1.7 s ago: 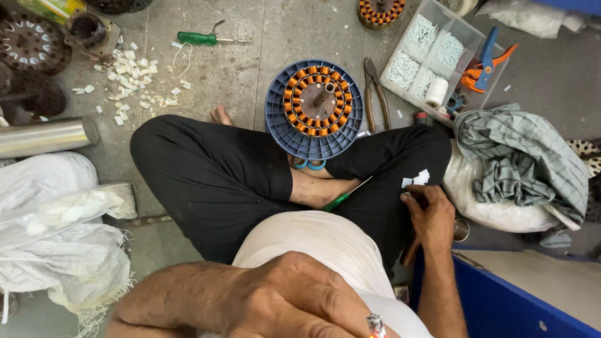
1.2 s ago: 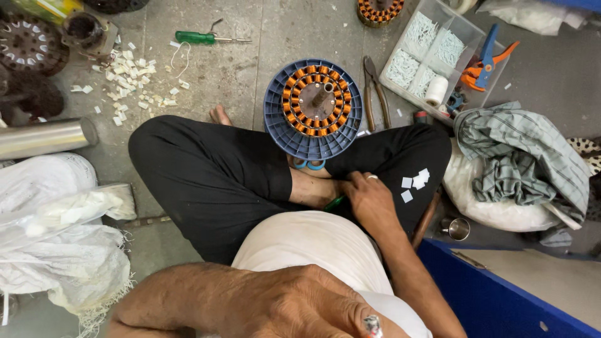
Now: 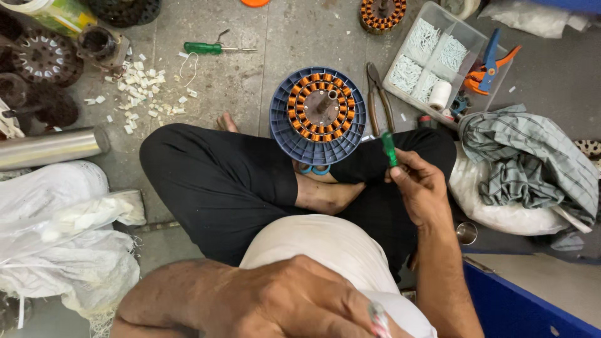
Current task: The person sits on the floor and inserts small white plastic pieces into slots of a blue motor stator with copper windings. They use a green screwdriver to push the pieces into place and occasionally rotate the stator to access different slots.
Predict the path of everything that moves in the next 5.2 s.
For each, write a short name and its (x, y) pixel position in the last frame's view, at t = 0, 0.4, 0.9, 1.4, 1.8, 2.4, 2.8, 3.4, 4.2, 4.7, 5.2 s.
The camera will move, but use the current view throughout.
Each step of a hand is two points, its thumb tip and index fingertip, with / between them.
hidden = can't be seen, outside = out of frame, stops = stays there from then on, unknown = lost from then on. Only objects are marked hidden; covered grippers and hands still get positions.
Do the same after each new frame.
green-handled screwdriver: (389, 148) (429, 140) (428, 127) (408, 121) (398, 126) (358, 132) (348, 137) (365, 157) (322, 151) (320, 152) (350, 165)
lit cigarette: (378, 320) (383, 336) stops
left hand: outside (324, 227)/(334, 213) (338, 125)/(334, 111) (335, 120)/(332, 110) (334, 121)/(331, 111) (331, 122)/(331, 111) (330, 123)/(328, 111) (333, 120)/(333, 109) (326, 118)/(329, 109) (323, 119)/(328, 107) (334, 117)/(334, 106)
right hand: (390, 171)/(388, 151) (396, 143)/(405, 130) (364, 123)/(394, 105) (354, 119)/(384, 95) (349, 120)/(374, 99) (337, 125)/(352, 111) (336, 124)/(350, 112) (343, 128)/(366, 115) (331, 130)/(345, 119) (327, 129)/(340, 114) (346, 133)/(366, 117)

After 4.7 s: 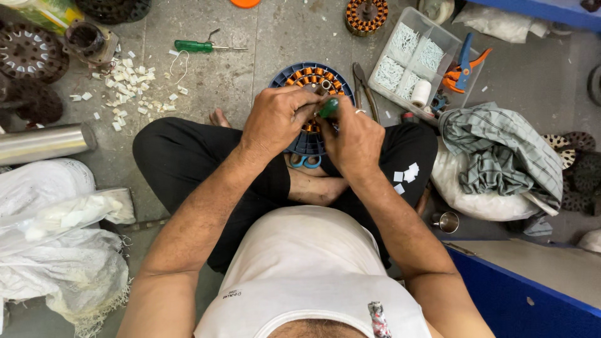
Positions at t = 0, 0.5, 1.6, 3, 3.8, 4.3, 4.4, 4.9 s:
green-handled screwdriver: (328, 109) (358, 114) (334, 113) (330, 118) (341, 114) (360, 210) (358, 209) (360, 176)
left hand: (317, 107)/(322, 96) (328, 104)/(328, 95) (326, 102)/(326, 92) (328, 102)/(331, 93) (329, 96)/(329, 91) (323, 97)/(313, 77) (326, 96)/(317, 80) (333, 88)/(331, 71)
right hand: (321, 118)/(333, 103) (339, 121)/(357, 105) (326, 123)/(338, 109) (319, 125)/(335, 113) (324, 122)/(341, 108) (374, 220)/(367, 199) (371, 221)/(370, 201) (430, 88)/(433, 79)

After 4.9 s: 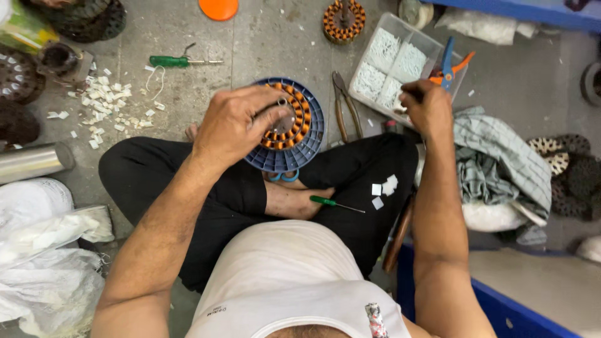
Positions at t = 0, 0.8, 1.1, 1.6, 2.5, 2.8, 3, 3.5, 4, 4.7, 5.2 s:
thin white insulation sleeve: hidden hidden hidden hidden hidden hidden hidden (290, 127) (298, 118) (297, 116) (296, 112)
left hand: (286, 111)/(283, 93) (236, 144)/(234, 132) (257, 160)/(250, 154) (272, 167)/(267, 161) (276, 169)/(275, 161) (275, 179)/(273, 168) (277, 174)/(275, 163) (289, 139)/(285, 129) (290, 133)/(285, 129) stops
right hand: (401, 98)/(405, 89) (385, 48)/(389, 39) (417, 39)/(420, 32) (412, 60)/(414, 54) (335, 108)/(332, 100) (281, 139)/(287, 128) (282, 135)/(289, 128) (290, 130)/(297, 126) (300, 121)/(300, 101) stops

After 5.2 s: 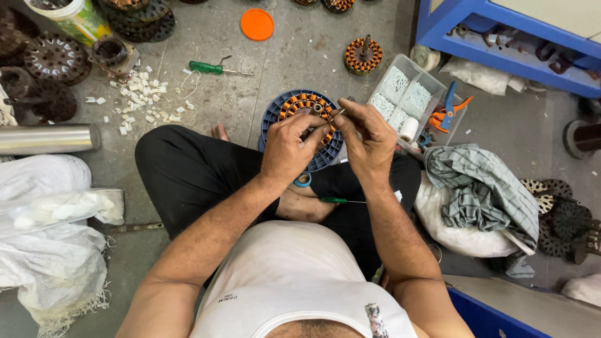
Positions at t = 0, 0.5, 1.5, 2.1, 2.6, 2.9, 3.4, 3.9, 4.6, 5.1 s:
thin white insulation sleeve: (338, 113) (337, 112) (336, 114) (337, 114) (335, 114) (328, 119) (320, 127) hidden hidden hidden
left hand: (327, 128)/(324, 124) (328, 127)/(324, 124) (328, 127)/(324, 123) (328, 127)/(325, 124) (326, 129)/(323, 124) (321, 133)/(318, 127) (318, 136)/(311, 129) (320, 128)/(318, 121) (321, 124)/(319, 121) (320, 120)/(319, 117)
right hand: (338, 118)/(342, 101) (338, 118)/(342, 101) (335, 119)/(339, 103) (336, 118)/(340, 103) (334, 120)/(339, 104) (330, 123)/(347, 93) (324, 127)/(344, 92) (320, 134)/(346, 89) (316, 139)/(340, 87) (318, 135)/(353, 83)

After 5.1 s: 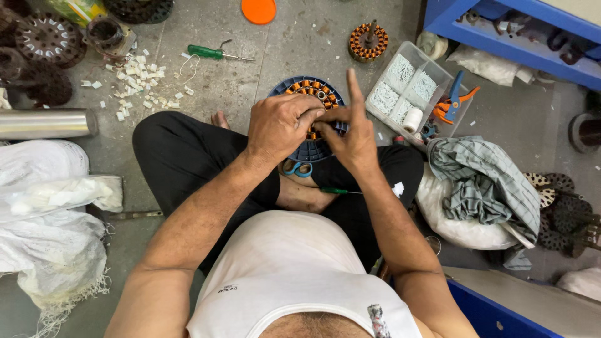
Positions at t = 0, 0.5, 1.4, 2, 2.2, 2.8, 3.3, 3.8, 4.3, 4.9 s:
thin white insulation sleeve: hidden hidden hidden (411, 86) (385, 116) (325, 112) hidden hidden hidden (330, 109)
left hand: (322, 109)/(320, 106) (298, 97)/(295, 89) (283, 142)/(279, 130) (291, 155)/(288, 145) (290, 158)/(288, 150) (279, 173)/(275, 166) (298, 160)/(297, 152) (320, 130)/(319, 119) (324, 125)/(320, 118) (324, 124)/(324, 114)
right hand: (319, 125)/(357, 71) (418, 98)/(424, 87) (403, 74)/(407, 61) (417, 84)/(424, 67) (388, 116)/(394, 98) (328, 135)/(320, 122) (313, 128)/(322, 125) (330, 118)/(336, 119) (338, 114)/(338, 110) (332, 113)/(332, 110)

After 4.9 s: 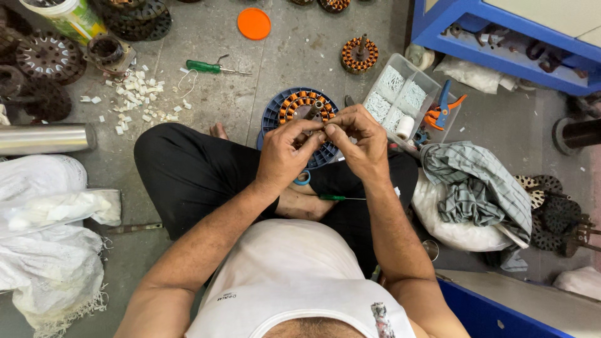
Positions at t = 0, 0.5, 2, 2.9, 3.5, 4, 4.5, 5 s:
thin white insulation sleeve: (329, 122) hidden hidden (343, 115) (336, 119) (326, 125) hidden hidden
right hand: (330, 127)/(330, 123) (334, 124)/(334, 119) (333, 129)/(330, 118) (342, 121)/(354, 98) (335, 123)/(349, 97) (327, 128)/(353, 87) (319, 135)/(353, 85) (313, 142)/(345, 90)

